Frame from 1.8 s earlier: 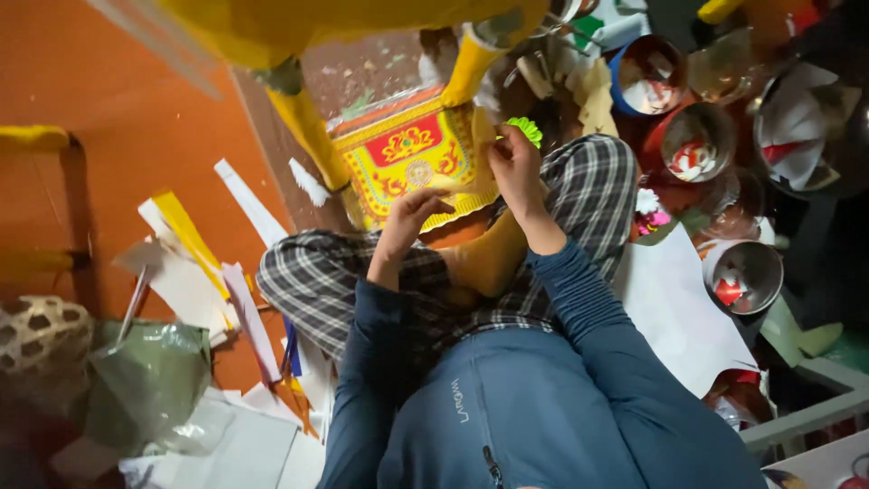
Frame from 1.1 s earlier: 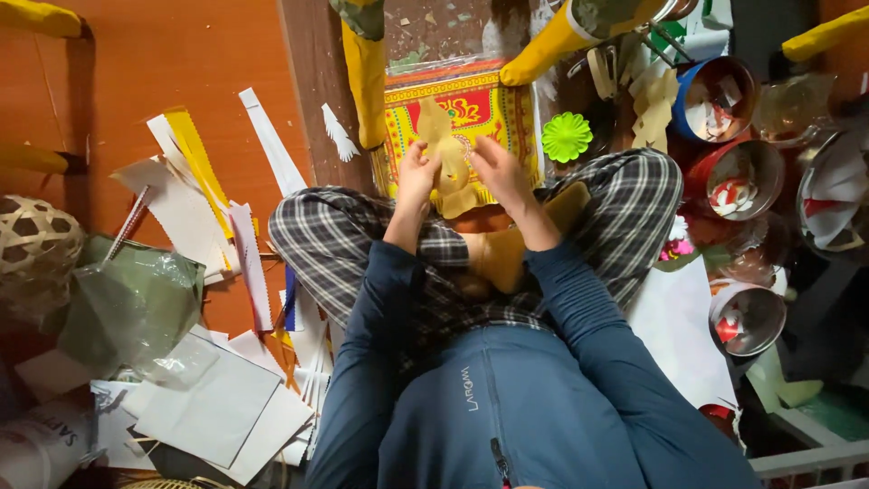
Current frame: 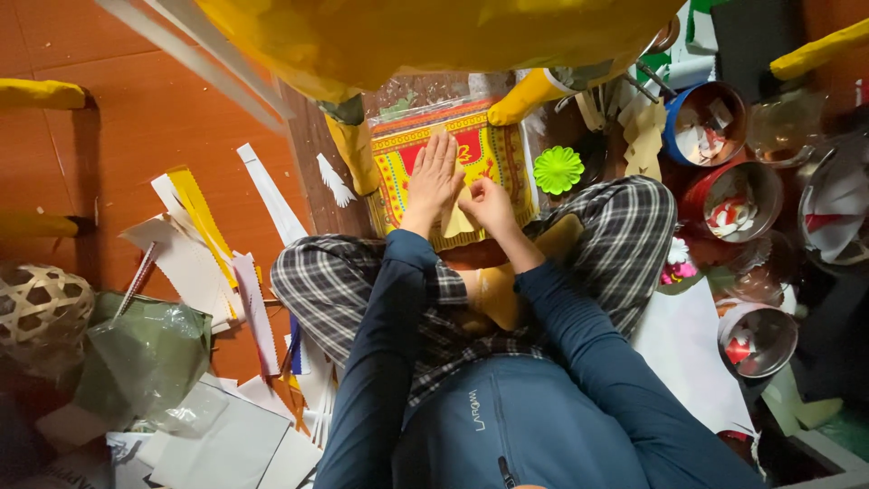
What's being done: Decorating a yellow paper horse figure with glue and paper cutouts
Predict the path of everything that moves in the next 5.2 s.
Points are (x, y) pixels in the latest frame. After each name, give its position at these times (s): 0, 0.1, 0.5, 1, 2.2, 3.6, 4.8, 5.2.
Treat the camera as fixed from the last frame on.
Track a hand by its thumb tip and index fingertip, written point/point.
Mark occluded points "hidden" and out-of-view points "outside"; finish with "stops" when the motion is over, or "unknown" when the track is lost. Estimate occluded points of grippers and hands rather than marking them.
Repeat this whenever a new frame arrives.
tan paper cutout: (452, 201) (454, 200) (449, 199) (439, 205) (439, 188) (444, 148) (492, 217) (510, 225)
yellow and red patterned paper sheet: (455, 177) (455, 177) (455, 177) (455, 177) (444, 192) (460, 172) (519, 249) (554, 280)
left hand: (466, 173)/(454, 137) (466, 176)/(455, 137) (467, 177)/(454, 140) (447, 206)/(453, 181) (433, 226)/(411, 207) (382, 167)/(373, 172) (414, 166)/(406, 161) (464, 168)/(465, 170)
right hand: (455, 203)/(468, 192) (458, 205)/(473, 192) (454, 229)/(446, 213) (447, 250)/(449, 246) (458, 216)/(468, 214) (432, 202)/(439, 201) (479, 286)/(469, 276) (513, 196)/(510, 154)

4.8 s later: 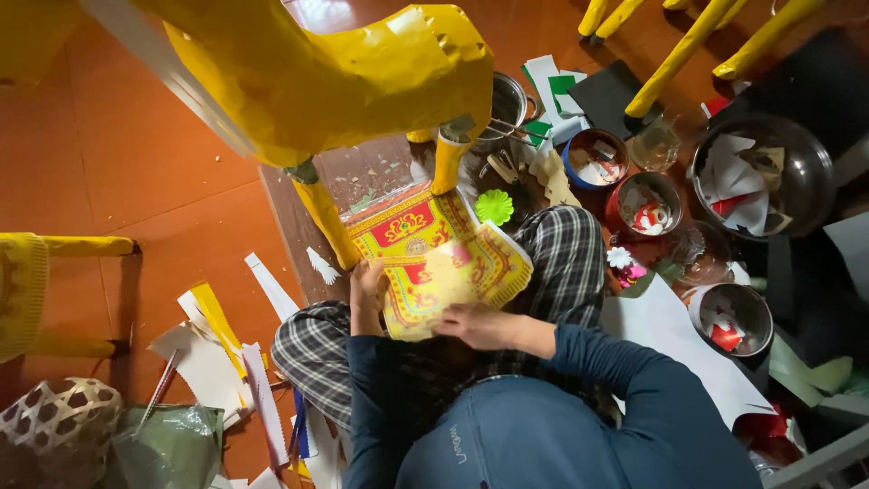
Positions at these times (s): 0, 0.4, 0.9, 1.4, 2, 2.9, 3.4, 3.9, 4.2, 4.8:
tan paper cutout: (449, 278) (449, 270) (424, 197) (414, 174) (410, 157) (427, 150) (421, 157) (411, 155) (406, 153) (393, 150)
yellow and red patterned paper sheet: (452, 281) (457, 279) (422, 195) (410, 168) (406, 150) (409, 149) (406, 154) (401, 157) (396, 160) (381, 150)
left hand: (381, 255)/(374, 254) (402, 235)/(405, 237) (318, 180)/(322, 191) (305, 162)/(298, 175) (301, 152)/(282, 163) (431, 61)/(393, 41) (429, 62)/(393, 45) (426, 62)/(392, 44) (433, 63)/(400, 22) (295, 157)/(222, 151)
right hand: (447, 336)/(436, 329) (443, 245)/(430, 215) (501, 121)/(499, 135) (495, 86)/(494, 110) (488, 80)/(490, 92) (489, 75)/(491, 89) (486, 75)/(487, 85) (495, 87)/(496, 77) (481, 87)/(482, 73) (424, 127)/(409, 107)

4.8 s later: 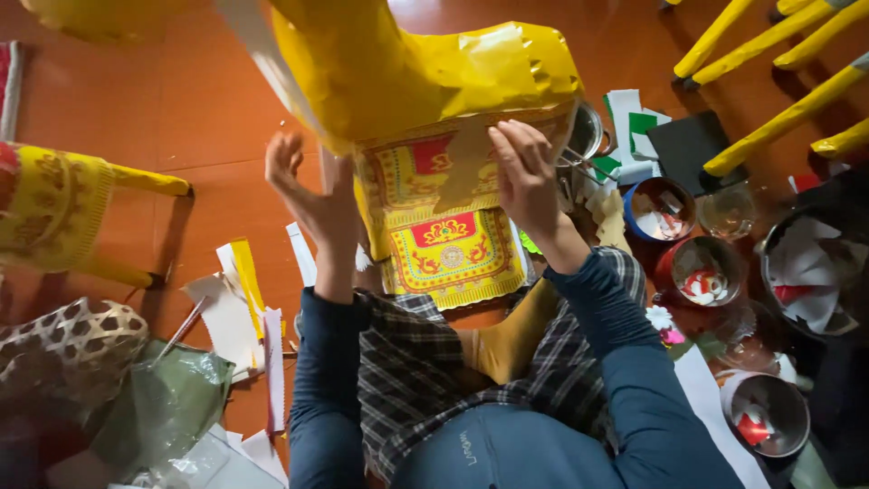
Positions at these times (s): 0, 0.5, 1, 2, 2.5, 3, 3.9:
stack of pale pink paper strips: (274, 369) (274, 369) (274, 369) (274, 369) (257, 360) (310, 321) (406, 315)
left hand: (360, 155)/(291, 135) (375, 149)/(281, 89) (374, 145)/(282, 78) (216, 351)/(212, 352) (248, 374)/(238, 365) (303, 340)/(285, 316) (391, 313)/(387, 287)
right hand: (496, 150)/(487, 126) (490, 140)/(485, 125) (532, 130)/(527, 116) (489, 261)/(492, 260) (476, 262)/(479, 261) (411, 315)/(404, 309) (387, 308)/(393, 305)

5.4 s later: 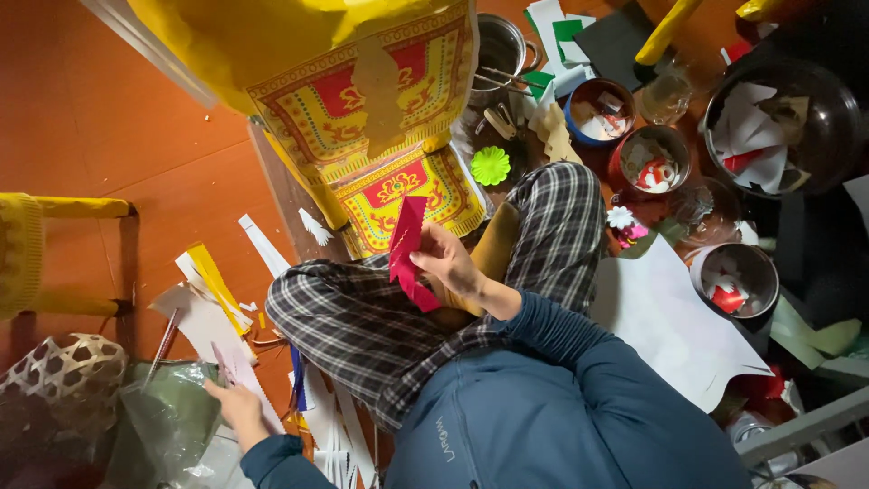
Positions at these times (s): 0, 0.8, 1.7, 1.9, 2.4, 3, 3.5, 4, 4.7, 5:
stack of pale pink paper strips: (234, 383) (259, 411) stops
magenta slit paper strip with pale back: (410, 254) (454, 218) (410, 214) (418, 219) (410, 210) (416, 220) stops
thin wooden glue stick: hidden hidden hidden (501, 106) (520, 181) (408, 188) (418, 171) (406, 191) (418, 198) (440, 226)
left hand: (236, 380)/(203, 376) (447, 239)/(442, 224) (418, 237)/(409, 230) (422, 236)/(414, 232) (431, 225)/(411, 212) (433, 236)/(426, 234) (442, 238)/(427, 231) (438, 242)/(435, 236) (445, 248)/(431, 242) (442, 248)/(428, 241)
right hand: (412, 260)/(408, 247) (469, 194)/(466, 188) (490, 112)/(485, 109) (492, 119)/(484, 119) (520, 191)/(519, 182) (425, 196)/(411, 191) (428, 181)/(418, 172) (426, 200)/(412, 195) (449, 212)/(437, 207) (476, 242)/(458, 234)

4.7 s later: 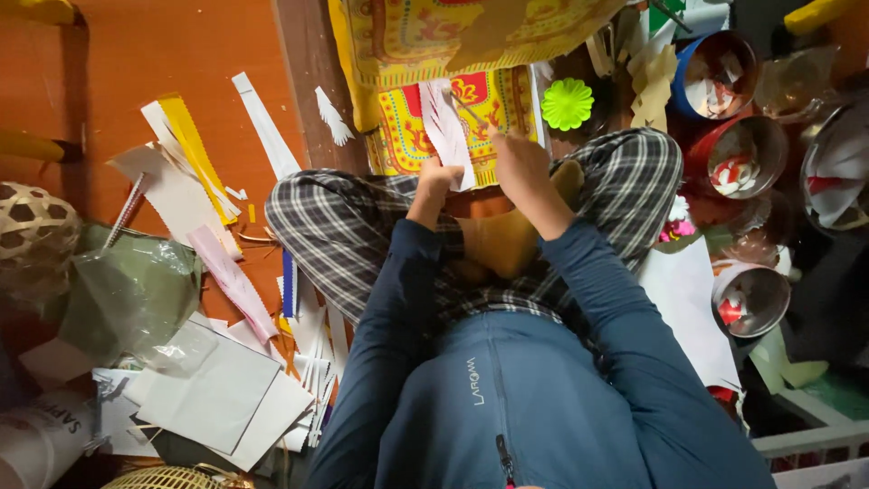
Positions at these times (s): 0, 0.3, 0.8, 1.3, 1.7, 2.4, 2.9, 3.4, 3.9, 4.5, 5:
magenta slit paper strip with pale back: (445, 133) (445, 126) (442, 123) (449, 129) (434, 126) (438, 121) (438, 124) (442, 120) (437, 127) (434, 125) (450, 165)
thin wooden glue stick: (471, 114) (487, 160) (504, 206) (502, 210) (442, 124) (436, 127) (440, 124) (455, 178) (481, 201) (619, 49) hidden
left hand: (470, 169)/(455, 154) (467, 168)/(452, 153) (457, 152)/(448, 149) (460, 165)/(456, 150) (447, 141)/(441, 147) (444, 144)/(440, 140) (440, 151)/(443, 149) (419, 130)/(432, 131) (431, 143)/(433, 139) (440, 152)/(443, 140) (433, 172)/(438, 171)
right hand: (503, 147)/(488, 133) (522, 194)/(503, 175) (530, 239)/(518, 216) (539, 238)/(520, 221) (481, 157)/(462, 143) (463, 162)/(454, 151) (473, 168)/(459, 147) (496, 225)/(477, 198) (526, 246)/(505, 218) (631, 107)/(632, 90) (472, 206)/(465, 193)

